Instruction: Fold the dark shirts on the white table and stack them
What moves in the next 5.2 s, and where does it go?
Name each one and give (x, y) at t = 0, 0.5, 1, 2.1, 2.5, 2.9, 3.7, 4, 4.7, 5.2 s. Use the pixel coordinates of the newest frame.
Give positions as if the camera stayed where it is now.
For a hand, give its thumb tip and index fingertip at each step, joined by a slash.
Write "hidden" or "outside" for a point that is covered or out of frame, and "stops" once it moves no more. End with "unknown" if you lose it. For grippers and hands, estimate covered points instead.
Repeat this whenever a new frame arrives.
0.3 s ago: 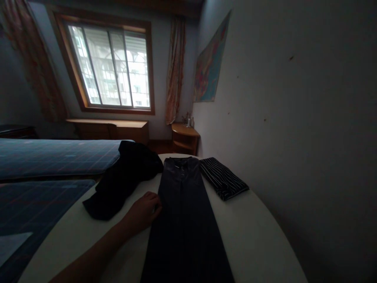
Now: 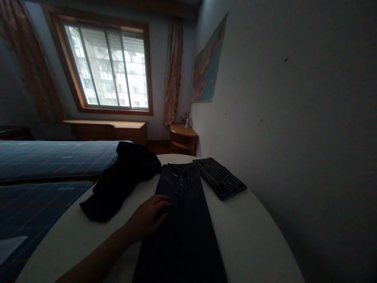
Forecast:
dark navy buttoned shirt: (180, 222) (179, 220) (183, 212) (183, 210) (183, 209) (183, 209) (183, 210) (182, 211) (181, 218) (181, 215)
left hand: (164, 215)/(170, 208) (182, 221)/(189, 207) (181, 219)/(189, 206) (180, 221)/(187, 204) (188, 194)/(188, 182) (193, 176)/(194, 173) (189, 189)/(185, 180) (184, 191)/(184, 184) (182, 193)/(185, 192) (183, 198)/(184, 187)

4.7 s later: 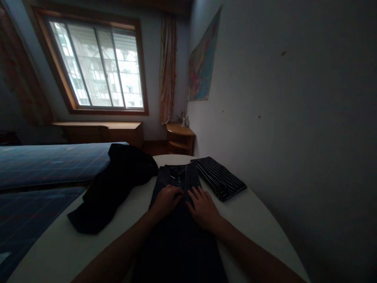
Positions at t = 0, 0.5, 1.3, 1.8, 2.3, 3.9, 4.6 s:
dark navy buttoned shirt: (180, 222) (180, 219) (179, 217) (180, 215) (180, 215) (179, 210) (179, 209)
left hand: (180, 195)/(184, 195) (181, 202)/(182, 189) (170, 194)/(170, 181) (178, 197)/(179, 183) (182, 205)/(184, 188) (166, 168)/(168, 165) unknown
right hand: (186, 203)/(188, 192) (180, 180)/(185, 171) (169, 171)/(171, 172) (182, 163)/(180, 162) (196, 163)/(191, 163) (189, 170)/(188, 164) (191, 169)/(190, 165)

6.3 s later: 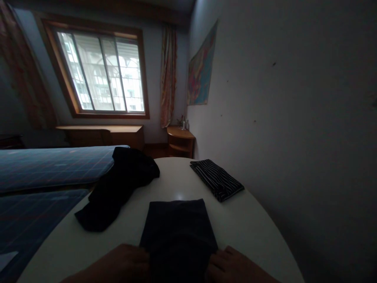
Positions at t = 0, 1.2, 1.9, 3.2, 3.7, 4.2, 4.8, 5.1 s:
dark navy buttoned shirt: (178, 240) (178, 229) stops
right hand: outside/(210, 277) (197, 181)/(195, 180) (202, 196)/(199, 198) (205, 214)/(204, 217) (204, 213)/(208, 214) (204, 215)/(200, 210) (202, 214)/(198, 214) (200, 222)/(198, 215)

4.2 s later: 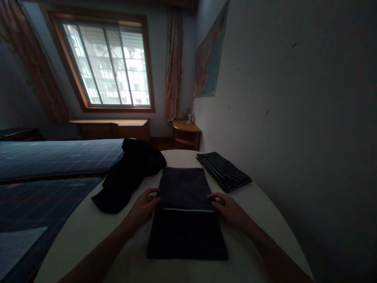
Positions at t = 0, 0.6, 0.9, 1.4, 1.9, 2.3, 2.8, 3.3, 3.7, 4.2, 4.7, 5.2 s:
dark navy buttoned shirt: (186, 214) (186, 214) (186, 214) (186, 216) (186, 218) (186, 218) (185, 219) (185, 219) (185, 219) (185, 218) (186, 213) (185, 204)
left hand: (164, 198)/(160, 193) (162, 195)/(159, 191) (166, 203)/(164, 197) (163, 215)/(161, 215) (161, 237)/(160, 230) (162, 234)/(159, 232) (162, 246)/(175, 221) (163, 281)/(183, 237) (162, 271)/(178, 245) (152, 263)/(167, 256) (158, 248)/(169, 244) (159, 236)/(173, 224)
right hand: (210, 203)/(206, 200) (209, 203)/(204, 203) (207, 210)/(204, 204) (213, 222)/(212, 223) (213, 237)/(213, 233) (214, 244)/(212, 240) (194, 256)/(187, 222) (192, 278)/(183, 224) outside/(184, 224) (197, 267)/(184, 254) (196, 252)/(187, 243) (203, 232)/(191, 223)

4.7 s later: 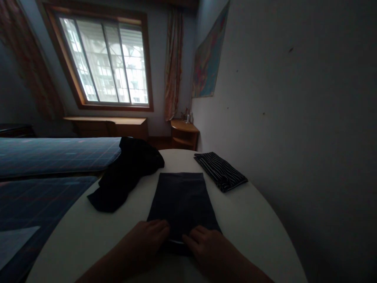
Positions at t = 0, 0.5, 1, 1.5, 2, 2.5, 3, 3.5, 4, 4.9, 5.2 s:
dark navy buttoned shirt: (183, 212) (182, 204) (182, 204) (183, 217) (185, 200) (182, 201) stops
left hand: (154, 247)/(166, 243) (156, 235)/(170, 223) (153, 225)/(162, 218) (148, 242)/(160, 233) (163, 190)/(164, 190) (163, 189)/(159, 179) (159, 202)/(154, 186) (170, 197)/(173, 184) (171, 199)/(169, 186) (166, 198)/(167, 186) (166, 198)/(166, 187)
right hand: (192, 250)/(183, 242) (200, 231)/(189, 222) (206, 238)/(195, 214) (220, 246)/(213, 247) (205, 188)/(203, 186) (199, 184)/(200, 181) (203, 188)/(204, 178) (190, 194)/(189, 183) (189, 197)/(188, 185) (201, 195)/(196, 185) (214, 192)/(210, 178)

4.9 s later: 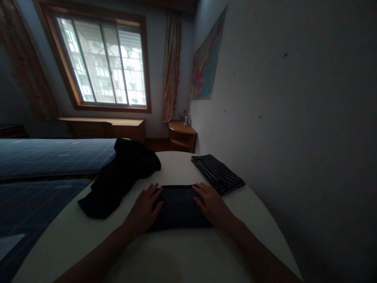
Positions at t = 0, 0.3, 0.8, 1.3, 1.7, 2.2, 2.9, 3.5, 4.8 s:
dark navy buttoned shirt: (178, 207) (179, 207) (179, 207) (179, 208) (178, 207) (178, 208) (179, 212) (180, 214) (217, 165)
left hand: (161, 202)/(163, 189) (161, 203)/(162, 190) (159, 202)/(160, 191) (157, 200)/(157, 190) (155, 194)/(157, 187) (155, 194)/(157, 187) (154, 193)/(155, 188) (152, 193)/(153, 189) (158, 210)/(162, 197)
right hand: (197, 198)/(192, 188) (210, 195)/(207, 182) (203, 204)/(202, 203) (220, 185)/(223, 193) (202, 191)/(203, 180) (200, 194)/(197, 186) (195, 203)/(196, 189) (183, 199)/(180, 192) (219, 156)/(218, 156)

